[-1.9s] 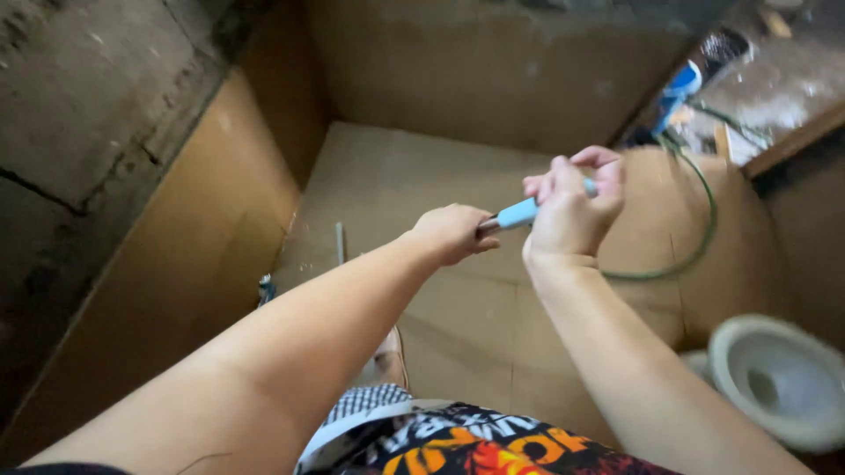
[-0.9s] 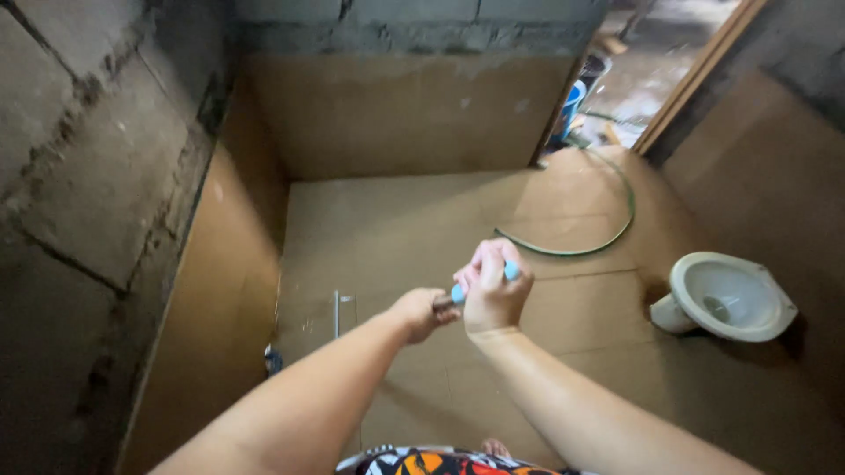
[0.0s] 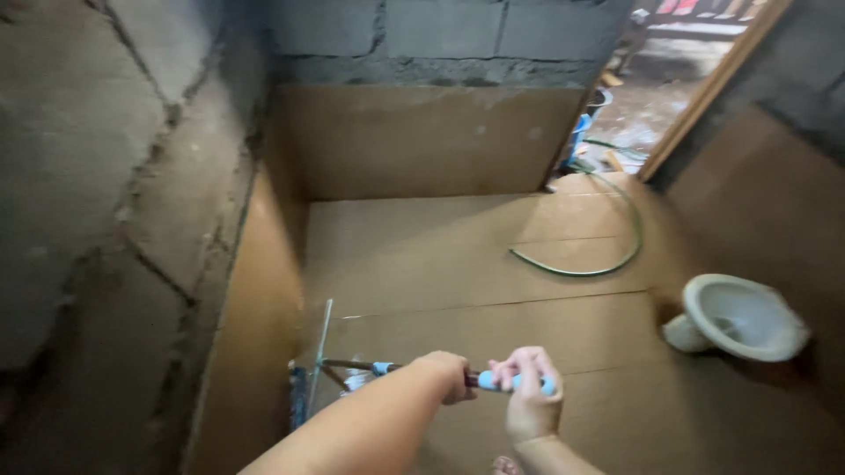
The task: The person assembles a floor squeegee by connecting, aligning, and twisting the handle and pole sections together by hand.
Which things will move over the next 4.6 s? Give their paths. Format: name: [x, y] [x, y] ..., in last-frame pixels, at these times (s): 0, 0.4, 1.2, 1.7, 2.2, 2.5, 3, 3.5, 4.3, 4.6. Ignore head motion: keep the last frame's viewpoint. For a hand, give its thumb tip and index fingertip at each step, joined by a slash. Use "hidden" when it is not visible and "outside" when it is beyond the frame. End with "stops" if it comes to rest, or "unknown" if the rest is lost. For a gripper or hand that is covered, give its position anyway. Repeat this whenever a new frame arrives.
floor squeegee with light blue handle: [416, 373] [459, 335] [650, 298] [498, 301] [579, 221] [557, 201] [509, 161] [467, 157] [470, 162] [432, 189]
left hand: [472, 397]/[461, 385] [488, 319]/[483, 328] [659, 313]/[635, 315] [507, 305]/[497, 302] [598, 234]/[579, 226] [571, 216]/[555, 210] [526, 160]/[510, 167] [472, 156]/[466, 173] [478, 171]/[473, 178] [447, 198]/[442, 204]
right hand: [522, 348]/[512, 363] [532, 247]/[528, 268] [743, 221]/[748, 250] [586, 236]/[584, 249] [637, 170]/[639, 192] [607, 144]/[606, 167] [521, 90]/[523, 107] [497, 75]/[505, 87] [510, 93]/[513, 104] [463, 110]/[473, 121]

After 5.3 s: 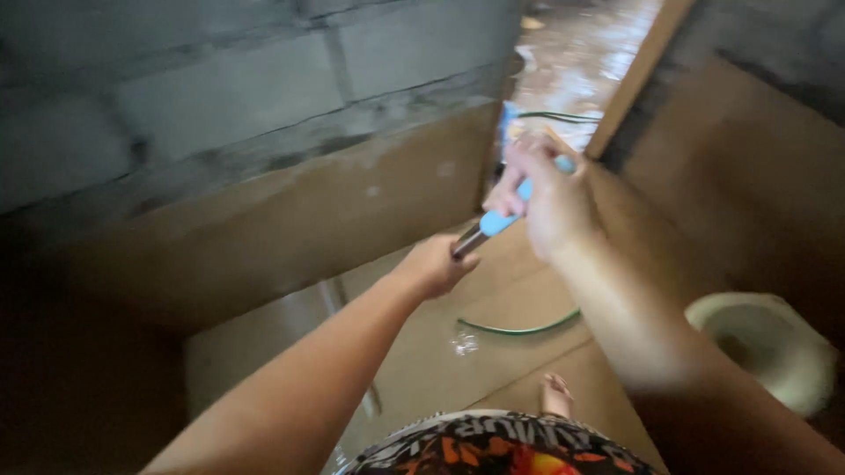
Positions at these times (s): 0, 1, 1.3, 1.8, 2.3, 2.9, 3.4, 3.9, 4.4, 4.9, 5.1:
floor squeegee with light blue handle: [442, 260] [602, 171] [593, 177] [441, 243] [200, 446] [232, 217] [231, 229] outside outside outside outside
left hand: [478, 260]/[462, 266] [632, 169]/[632, 166] [619, 174]/[613, 172] [472, 239]/[473, 229] [249, 393]/[250, 391] [274, 196]/[264, 203] [246, 213]/[243, 230] outside outside outside outside
right hand: [515, 148]/[521, 172] [649, 84]/[651, 98] [647, 95]/[645, 111] [520, 166]/[518, 175] [233, 353]/[243, 366] [205, 178]/[214, 184] [190, 162]/[216, 175] outside outside outside outside

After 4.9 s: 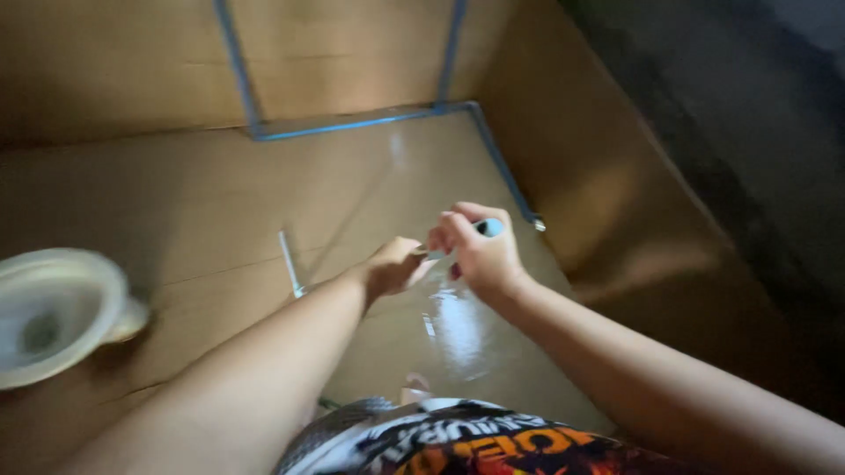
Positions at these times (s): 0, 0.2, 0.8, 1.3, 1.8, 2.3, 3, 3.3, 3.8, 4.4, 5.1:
floor squeegee with light blue handle: [385, 270] [472, 253] [494, 260] [328, 334] [482, 263] [398, 221] outside [13, 151] [219, 114] [381, 129] [654, 179]
left hand: [437, 258]/[427, 268] [509, 241]/[498, 253] [528, 252]/[527, 254] [356, 318]/[354, 312] [513, 251]/[500, 258] [429, 212]/[436, 221] [89, 168]/[91, 156] [81, 161]/[92, 141] [278, 131]/[282, 135] [435, 143]/[415, 161] [696, 203]/[647, 213]
right hand: [447, 216]/[443, 240] [537, 207]/[536, 226] [536, 234]/[540, 256] [354, 280]/[357, 298] [530, 230]/[535, 246] [436, 201]/[439, 221] outside outside [226, 60]/[226, 46] [422, 75]/[429, 63] [740, 152]/[762, 148]

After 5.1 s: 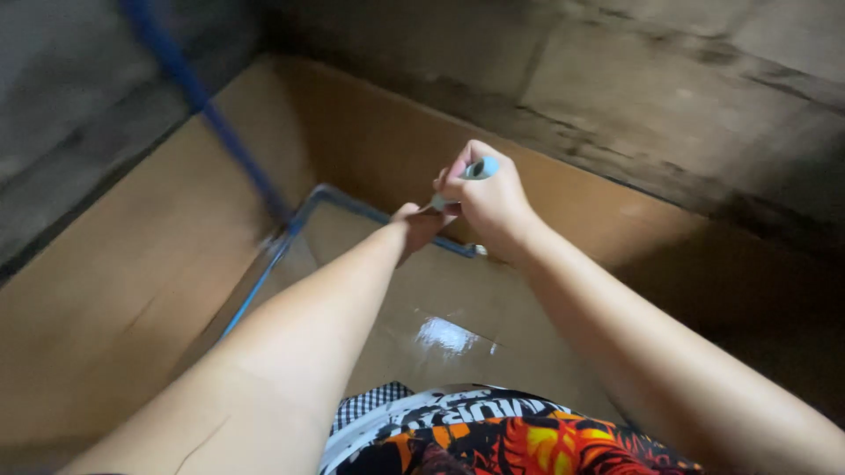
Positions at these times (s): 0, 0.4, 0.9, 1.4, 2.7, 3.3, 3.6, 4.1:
floor squeegee with light blue handle: [416, 222] [466, 224] [466, 226] [427, 234] [451, 281] [613, 349] outside outside
left hand: [464, 208]/[444, 227] [528, 241]/[498, 252] [526, 253]/[518, 274] [470, 232]/[483, 240] [480, 271]/[485, 276] [630, 366]/[610, 350] outside outside
right hand: [447, 186]/[457, 177] [517, 204]/[532, 196] [506, 205]/[523, 190] [463, 207]/[473, 209] [496, 307]/[517, 301] [675, 384]/[698, 387] outside outside

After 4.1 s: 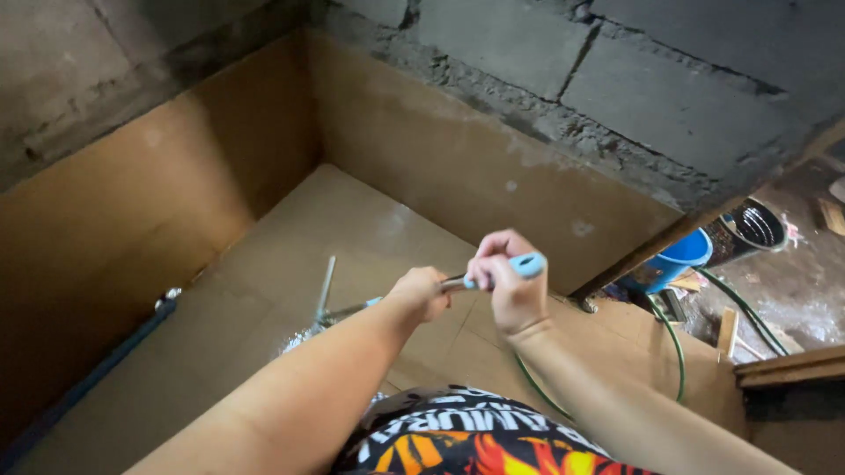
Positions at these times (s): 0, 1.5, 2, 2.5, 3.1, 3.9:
floor squeegee with light blue handle: [416, 293] [164, 311] [282, 303] [530, 467] [319, 353] [202, 297]
left hand: [445, 300]/[447, 297] [237, 324]/[236, 326] [334, 309]/[335, 304] outside/[550, 455] [366, 354]/[354, 349] [265, 305]/[263, 302]
right hand: [487, 259]/[480, 255] [195, 306]/[192, 304] [320, 264]/[324, 256] [627, 465]/outside [376, 291]/[380, 298] [233, 250]/[239, 258]

